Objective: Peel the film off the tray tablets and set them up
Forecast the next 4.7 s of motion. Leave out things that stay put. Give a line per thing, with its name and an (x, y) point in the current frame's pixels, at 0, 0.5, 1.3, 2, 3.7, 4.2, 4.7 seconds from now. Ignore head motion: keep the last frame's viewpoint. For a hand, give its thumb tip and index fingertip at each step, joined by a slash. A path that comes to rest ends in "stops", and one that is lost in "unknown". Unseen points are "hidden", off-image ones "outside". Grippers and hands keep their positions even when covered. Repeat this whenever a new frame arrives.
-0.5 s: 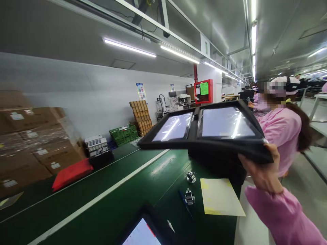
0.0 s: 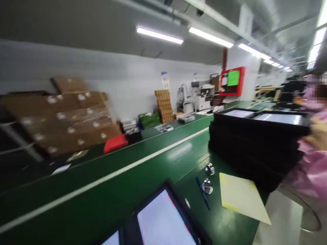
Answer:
black foam tray with two tablets: (138, 228) (138, 228) (138, 228) (138, 228) hidden (234, 124) (234, 124)
white pen: (188, 203) (188, 203) (188, 203) (188, 203) (188, 203) (178, 213) (188, 220)

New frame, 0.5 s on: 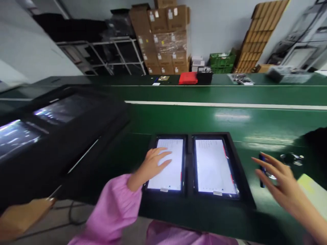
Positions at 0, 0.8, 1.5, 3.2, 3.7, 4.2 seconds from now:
white pen: (219, 157) (219, 157) (219, 157) (219, 157) (210, 157) (217, 166)
left hand: (171, 157)/(172, 153) (166, 152)/(164, 152) (167, 155)/(164, 148) (208, 111)/(211, 112) (204, 160)/(204, 157) (212, 166)/(211, 170)
right hand: (261, 173)/(255, 161) (220, 158)/(217, 154) (214, 153)/(215, 149) unknown

